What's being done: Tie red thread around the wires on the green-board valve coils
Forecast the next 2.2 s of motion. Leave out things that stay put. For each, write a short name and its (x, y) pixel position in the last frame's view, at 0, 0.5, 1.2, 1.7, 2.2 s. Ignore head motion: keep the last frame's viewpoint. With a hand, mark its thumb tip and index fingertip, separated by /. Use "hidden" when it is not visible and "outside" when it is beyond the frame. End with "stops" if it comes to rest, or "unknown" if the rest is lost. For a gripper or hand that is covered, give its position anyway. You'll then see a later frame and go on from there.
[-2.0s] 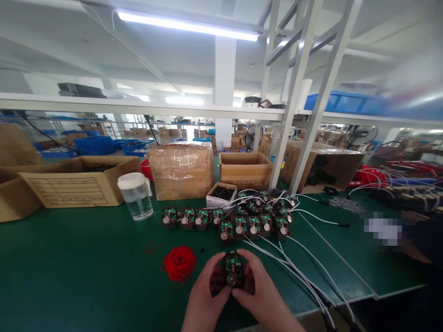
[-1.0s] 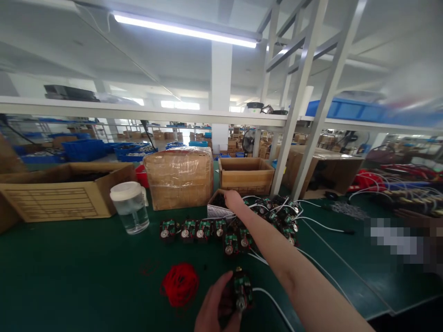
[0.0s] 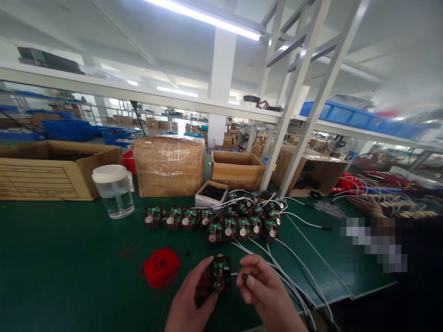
small black plastic piece: (245, 278) (238, 275) (228, 276) hidden hidden
right hand: (249, 276)/(243, 264) (241, 274)/(238, 276) (227, 277)/(227, 285) (235, 275)/(231, 280) (233, 277)/(228, 280)

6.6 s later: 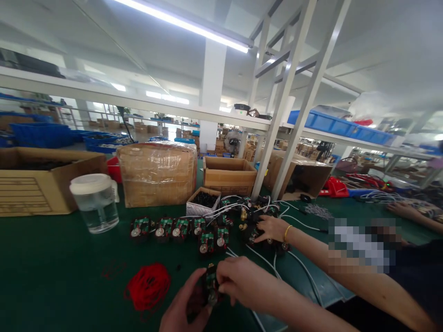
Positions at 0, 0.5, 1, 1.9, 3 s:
green-board valve coil with white cable: (211, 284) (213, 285) (212, 287) (214, 284) (225, 278)
right hand: (237, 260)/(238, 266) (221, 291)/(219, 289) (221, 287)/(216, 301) (225, 287)/(222, 288) (260, 301)/(248, 289)

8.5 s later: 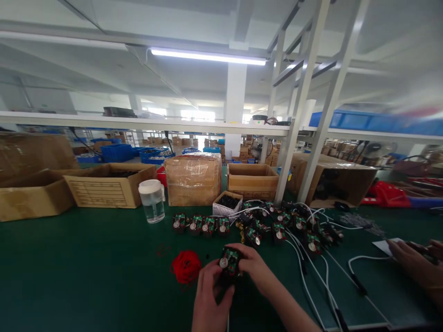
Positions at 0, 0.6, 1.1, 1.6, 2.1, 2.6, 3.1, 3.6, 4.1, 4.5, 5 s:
green-board valve coil with white cable: (230, 262) (225, 267) (224, 273) (229, 277) (231, 275) (233, 274) (235, 272) (232, 278) (234, 273) stops
strand of red thread: hidden hidden hidden hidden hidden hidden hidden hidden hidden (184, 267) (192, 243)
left hand: (226, 286)/(220, 267) (226, 283)/(217, 250) (225, 288)/(216, 255) (225, 290)/(222, 263) (225, 288)/(224, 263) (225, 292)/(227, 264) (226, 294)/(231, 265) (235, 299)/(230, 262) (184, 273)/(185, 279) (182, 268)/(185, 272) (191, 236)/(191, 241)
right hand: (238, 271)/(225, 251) (241, 311)/(235, 303) (269, 276)/(263, 278) (253, 256)/(245, 257) (244, 292)/(242, 286) (245, 286)/(241, 288) (239, 281)/(235, 289) (242, 283)/(242, 289) (251, 282)/(250, 285) stops

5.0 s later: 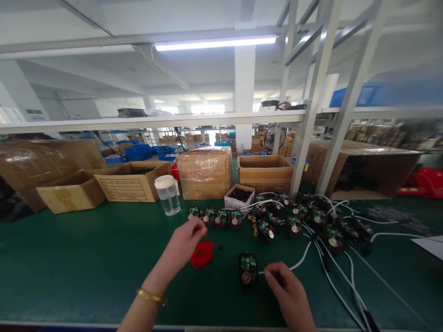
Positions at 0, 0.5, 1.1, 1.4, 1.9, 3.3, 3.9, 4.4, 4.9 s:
strand of red thread: (204, 235) (195, 236) (197, 265) (207, 272) (212, 309) (249, 301) (252, 277) (250, 264) (247, 260)
left hand: (203, 228)/(203, 233) (197, 224)/(196, 228) (199, 255)/(198, 261) (208, 267)/(206, 272) (208, 271)/(227, 264) (239, 307)/(243, 296) (246, 281)/(248, 282) (244, 265)/(246, 269) (239, 258)/(241, 259)
right hand: (265, 272)/(265, 277) (246, 277)/(243, 282) (231, 250)/(204, 269) (214, 280)/(212, 276) (222, 294)/(212, 292) (263, 301)/(261, 309) (262, 278)/(260, 283) (259, 263)/(256, 266) (258, 258)/(254, 263)

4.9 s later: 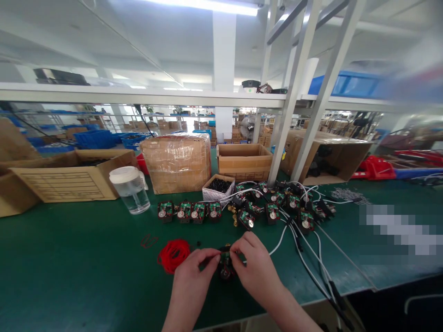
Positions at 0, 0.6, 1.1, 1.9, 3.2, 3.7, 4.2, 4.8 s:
left hand: (217, 256)/(220, 255) (216, 256)/(218, 257) (215, 256)/(216, 255) (214, 255)/(215, 254) (220, 251)/(219, 253) (221, 250)/(219, 254) (220, 251)/(219, 254) (216, 269)/(217, 253)
right hand: (237, 252)/(233, 258) (237, 249)/(234, 257) (237, 249)/(234, 257) (236, 250)/(232, 254) (233, 247)/(233, 249) (233, 246)/(233, 250) (235, 249)/(231, 250) (242, 269)/(231, 248)

